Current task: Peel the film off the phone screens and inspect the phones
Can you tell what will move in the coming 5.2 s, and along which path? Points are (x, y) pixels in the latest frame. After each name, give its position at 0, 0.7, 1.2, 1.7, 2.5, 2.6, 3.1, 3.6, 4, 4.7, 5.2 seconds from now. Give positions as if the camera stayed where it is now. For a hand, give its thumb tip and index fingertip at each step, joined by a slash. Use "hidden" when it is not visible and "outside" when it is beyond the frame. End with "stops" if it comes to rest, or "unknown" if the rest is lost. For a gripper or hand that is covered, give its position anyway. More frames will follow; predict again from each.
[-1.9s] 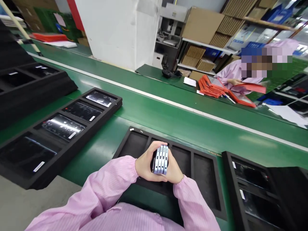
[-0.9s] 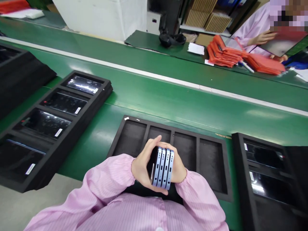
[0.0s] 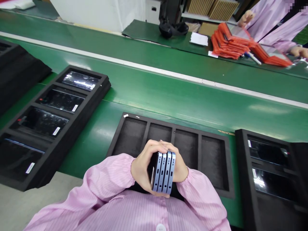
stack of blue smartphones: (163, 173) (162, 164) (162, 166) (162, 172) (162, 172) (162, 173) (161, 169) (154, 168) (158, 168) stops
left hand: (169, 206)/(167, 151) (169, 200)/(166, 144) (171, 202)/(167, 146) (170, 211)/(168, 151) (170, 211)/(168, 152) (169, 212)/(167, 153) (158, 200)/(166, 185) (146, 212)/(161, 195) (156, 141)/(151, 127) (155, 148)/(162, 135) (154, 147)/(161, 135)
right hand: (154, 178)/(163, 146) (152, 176)/(161, 142) (152, 175)/(161, 143) (154, 176)/(161, 147) (154, 177)/(162, 147) (154, 177)/(162, 147) (156, 169)/(158, 156) (161, 177)/(157, 163) (170, 162)/(170, 146) (169, 149)/(164, 137) (166, 149)/(162, 136)

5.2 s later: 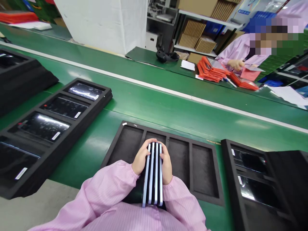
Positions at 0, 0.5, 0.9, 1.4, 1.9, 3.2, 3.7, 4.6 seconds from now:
stack of blue smartphones: (153, 174) (154, 174) (153, 174) (159, 162) (159, 154) (156, 154) stops
left hand: (149, 153)/(156, 141) (149, 152)/(156, 142) (149, 152)/(155, 142) (158, 143)/(164, 134) (164, 139)/(168, 133) (158, 135)/(161, 130) (153, 135)/(161, 130) (160, 142)/(160, 132)
right hand: (160, 154)/(157, 143) (160, 153)/(157, 143) (160, 153)/(156, 143) (170, 144)/(166, 131) unknown

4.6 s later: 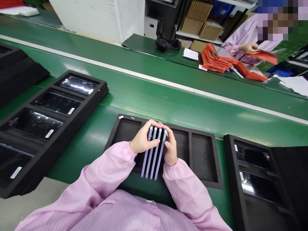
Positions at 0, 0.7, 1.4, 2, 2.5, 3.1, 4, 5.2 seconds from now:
left hand: (159, 140)/(159, 129) (157, 141)/(160, 129) (154, 144)/(161, 129) (154, 145)/(161, 130) (152, 144)/(161, 130) (151, 145)/(160, 130) (153, 147)/(162, 129) (155, 148)/(162, 131)
right hand: (164, 141)/(162, 127) (162, 140)/(162, 127) (162, 141)/(162, 127) (163, 142)/(162, 127) (162, 142)/(163, 127) (162, 144)/(162, 127) (162, 146)/(163, 127) (162, 147)/(163, 128)

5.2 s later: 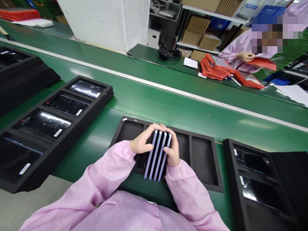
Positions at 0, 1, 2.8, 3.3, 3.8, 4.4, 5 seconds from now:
stack of blue smartphones: (157, 155) (156, 155) (157, 157) (158, 161) (159, 166) (160, 173) (151, 160)
left hand: (157, 148)/(164, 132) (156, 147)/(161, 131) (161, 150)/(163, 133) (160, 190)/(151, 146) (164, 195)/(163, 144) (166, 202)/(162, 154) (147, 177)/(152, 172)
right hand: (164, 147)/(165, 129) (160, 146)/(163, 128) (161, 153)/(164, 126) unknown

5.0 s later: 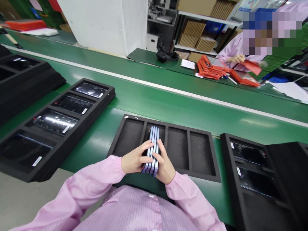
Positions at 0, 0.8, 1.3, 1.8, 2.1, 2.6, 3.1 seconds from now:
left hand: (149, 168)/(153, 161) (144, 151)/(149, 138) (146, 153)/(149, 138) stops
right hand: (148, 165)/(151, 153) (146, 173)/(158, 148) (146, 173)/(157, 148) (145, 175)/(157, 149) (144, 176)/(157, 150) unknown

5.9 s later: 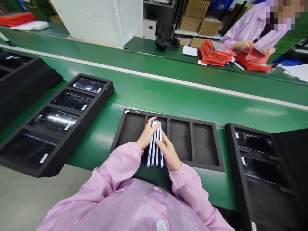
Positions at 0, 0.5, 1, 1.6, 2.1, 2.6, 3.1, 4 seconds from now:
stack of blue smartphones: (155, 144) (161, 134) (162, 154) (162, 163) (160, 165) (155, 142) (153, 134) (180, 139)

